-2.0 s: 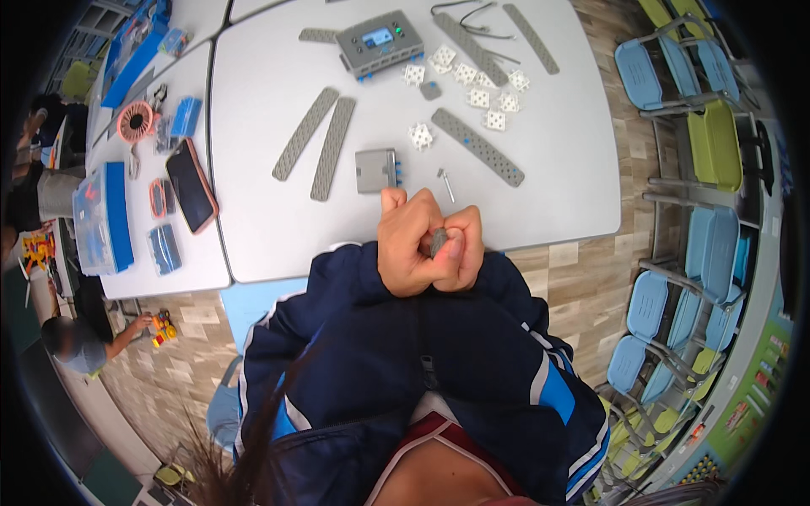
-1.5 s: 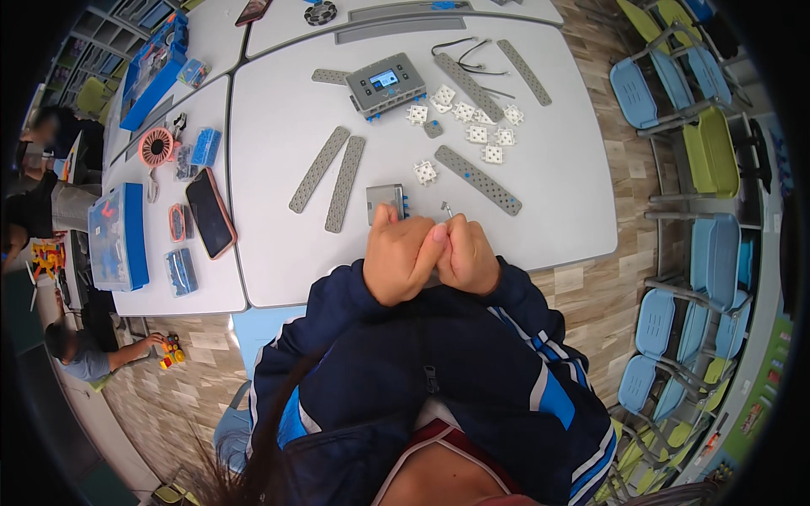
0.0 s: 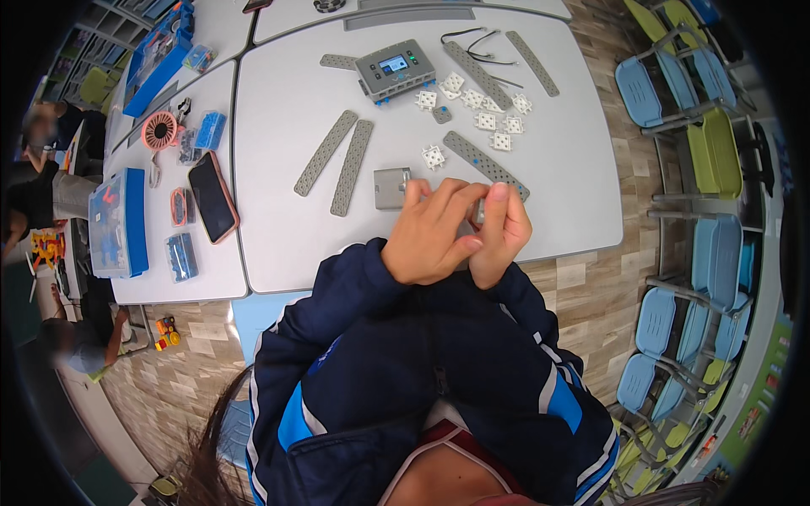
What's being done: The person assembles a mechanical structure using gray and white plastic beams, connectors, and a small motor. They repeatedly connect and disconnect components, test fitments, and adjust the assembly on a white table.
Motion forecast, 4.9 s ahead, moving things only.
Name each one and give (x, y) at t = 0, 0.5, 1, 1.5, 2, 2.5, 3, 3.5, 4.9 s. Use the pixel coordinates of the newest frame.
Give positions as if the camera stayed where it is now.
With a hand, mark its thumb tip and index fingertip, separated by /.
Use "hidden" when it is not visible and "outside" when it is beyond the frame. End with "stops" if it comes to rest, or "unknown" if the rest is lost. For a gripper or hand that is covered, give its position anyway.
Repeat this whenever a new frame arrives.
small gray square connector: (468, 228) (465, 241) (380, 204) (355, 175) (328, 167) (403, 199) (438, 302) hidden hidden
left hand: (487, 242)/(481, 192) (481, 258)/(467, 220) (398, 211)/(375, 190) (349, 176)/(357, 160) (304, 165)/(341, 156) (367, 173)/(421, 202) (419, 279)/(436, 318) (466, 316)/(461, 317) (516, 313)/(530, 292)
right hand: (499, 188)/(481, 212) (473, 201)/(467, 233) (464, 193)/(471, 187) (475, 69)/(473, 62) outside (423, 200)/(419, 179) (443, 309)/(452, 310) (463, 321)/(470, 323) (538, 294)/(522, 302)

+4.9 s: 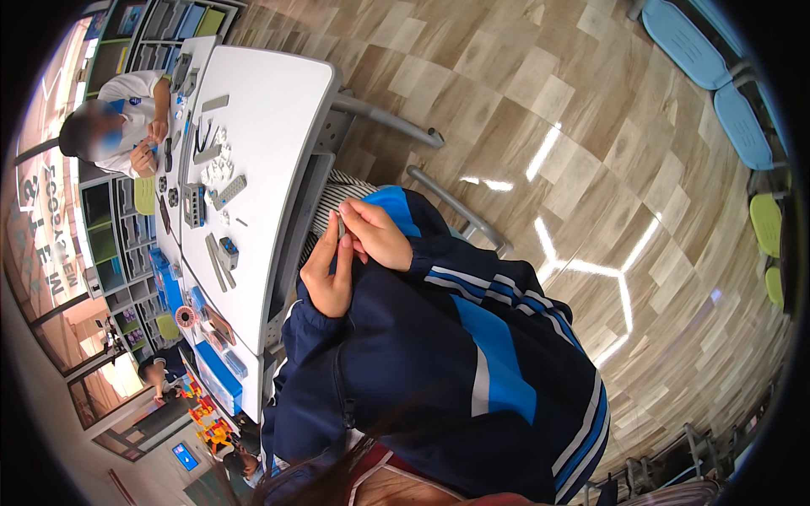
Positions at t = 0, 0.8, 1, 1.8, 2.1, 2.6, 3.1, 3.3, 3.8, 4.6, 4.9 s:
small gray square connector: hidden (332, 253) hidden hidden hidden hidden hidden hidden (260, 265) (229, 276) (227, 266)
left hand: (347, 241)/(334, 214) (333, 264)/(326, 249) (310, 276)/(301, 268) (265, 282)/(276, 272) (250, 296)/(260, 286) (252, 301)/(263, 291) (269, 298)/(255, 285) (257, 280)/(242, 264) (257, 277)/(265, 277) (225, 283)/(232, 282) (224, 268)/(233, 272)
right hand: (342, 207)/(341, 227) (324, 236)/(335, 252) (306, 247)/(314, 259) (263, 254)/(271, 260) (246, 251)/(256, 252) (257, 276)/(268, 272) (280, 279)/(284, 275) (272, 265)/(270, 259) (264, 260)/(261, 249) (233, 276)/(225, 261) (228, 265)/(222, 251)

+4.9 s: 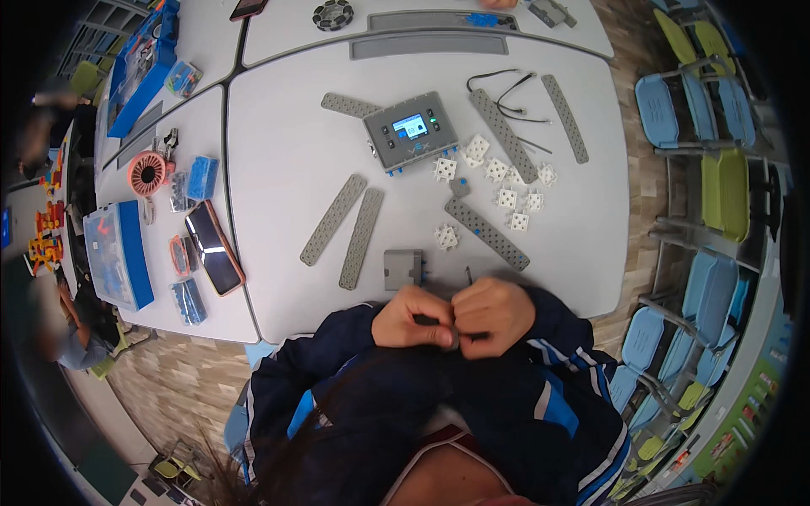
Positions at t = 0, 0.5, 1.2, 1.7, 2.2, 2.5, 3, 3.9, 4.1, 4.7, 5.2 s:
small gray square connector: (453, 338) (437, 295) (448, 341) (383, 297) (417, 187) (421, 190) (366, 2) hidden hidden hidden outside
gray motor block: (404, 268) (404, 268) (404, 268) (404, 268) (404, 268) (404, 268) (404, 268) (404, 268) (402, 258) (413, 307) (327, 178)
left hand: (453, 341)/(445, 341) (448, 304)/(443, 282) (456, 347)/(456, 316) (386, 299)/(375, 279) (416, 196)/(410, 183) (421, 198)/(413, 185) (383, 7)/outside (399, 298)/(402, 241) (409, 279)/(405, 239) (425, 320)/(407, 289) (353, 195)/(313, 151)
right hand: (458, 341)/(477, 332) (456, 299)/(468, 291) (455, 327)/(451, 333) (580, 452)/(528, 456) (594, 461)/(548, 499) (612, 446)/(578, 492) (494, 258)/(501, 247) (469, 278)/(470, 273) (478, 257)/(477, 252) (433, 311)/(440, 308) (486, 270)/(490, 263)

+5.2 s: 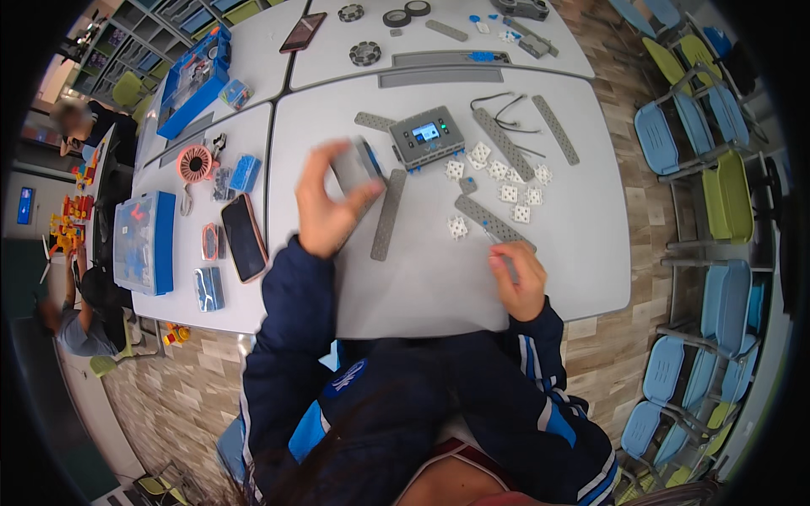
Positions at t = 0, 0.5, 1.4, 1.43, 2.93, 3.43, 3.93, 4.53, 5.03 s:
gray motor block: (357, 168) (331, 62) stops
gray beam and motor assembly: (533, 42) (533, 42) (533, 42) (533, 42) (527, 43) (557, 71) (442, 287) (471, 363) (481, 360)
long gray perforated beam: (389, 215) (389, 215) (375, 221) stops
gray beam with blue pins: (494, 224) (494, 224) (479, 243) (480, 242) stops
left hand: (377, 186)/(348, 145) (343, 65)/(322, 51) (378, 245)/(357, 206) (374, 243)/(348, 205) (334, 248)/(332, 237) (351, 262)/(336, 239) (467, 288)/(466, 270) (482, 340)/(483, 335) (489, 345)/(488, 344)
right hand: (494, 258)/(497, 249) (528, 262)/(534, 253) (495, 266)/(498, 250) (495, 262)/(498, 245) (517, 42)/(526, 39) (549, 112)/(575, 71) (464, 322)/(479, 261) (490, 282)/(476, 289) (505, 277)/(480, 291)

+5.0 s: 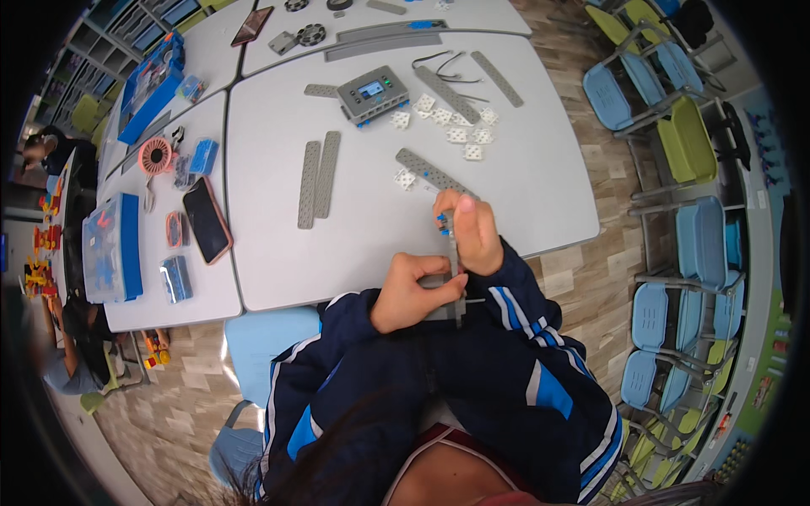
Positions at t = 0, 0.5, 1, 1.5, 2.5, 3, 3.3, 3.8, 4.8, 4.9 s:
gray beam and motor assembly: (452, 278) (438, 258) (431, 290) (425, 294) (415, 269) (419, 269) (400, 269) (401, 272) (408, 255) (409, 255)
left hand: (461, 279)/(460, 282) (454, 271)/(447, 268) (466, 300)/(451, 284) (462, 301)/(445, 305) (409, 230)/(446, 262) (414, 223)/(450, 265) (403, 223)/(437, 259) (425, 265)/(435, 267) (424, 254)/(433, 258) (423, 254)/(433, 258)
right hand: (461, 198)/(440, 223) (448, 205)/(438, 216) (453, 259)/(450, 254) (451, 258)/(441, 256) (428, 233)/(431, 200) (432, 240)/(429, 204) (412, 234)/(424, 222) (415, 240)/(429, 232) (413, 232)/(426, 216) (414, 233)/(425, 216)

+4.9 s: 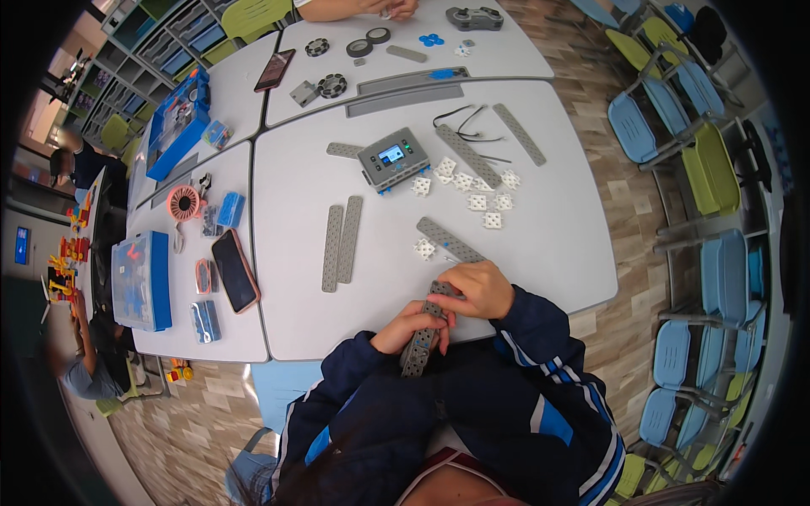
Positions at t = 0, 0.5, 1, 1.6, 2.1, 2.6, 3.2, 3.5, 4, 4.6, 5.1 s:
gray beam and motor assembly: (424, 334) (393, 283) (379, 214) (374, 212) (379, 215) (381, 221) (399, 239) (409, 242) (396, 225) (415, 256) (408, 280)
left hand: (442, 321)/(452, 324) (412, 257)/(423, 265) (400, 181)/(419, 192) (398, 178)/(415, 191) (403, 182)/(420, 195) (405, 186)/(423, 201) (424, 208)/(430, 219) (428, 212)/(433, 220) (414, 214)/(407, 198) (431, 242)/(421, 222) (428, 271)/(423, 251)
right hand: (434, 300)/(446, 283) (465, 226)/(453, 211) (426, 155)/(408, 149) (428, 150)/(410, 145) (428, 162)/(408, 156) (432, 164)/(412, 161) (408, 182)/(426, 180) (409, 185)/(420, 182) (422, 187)/(406, 171) (442, 215)/(440, 204) (446, 252)/(450, 230)

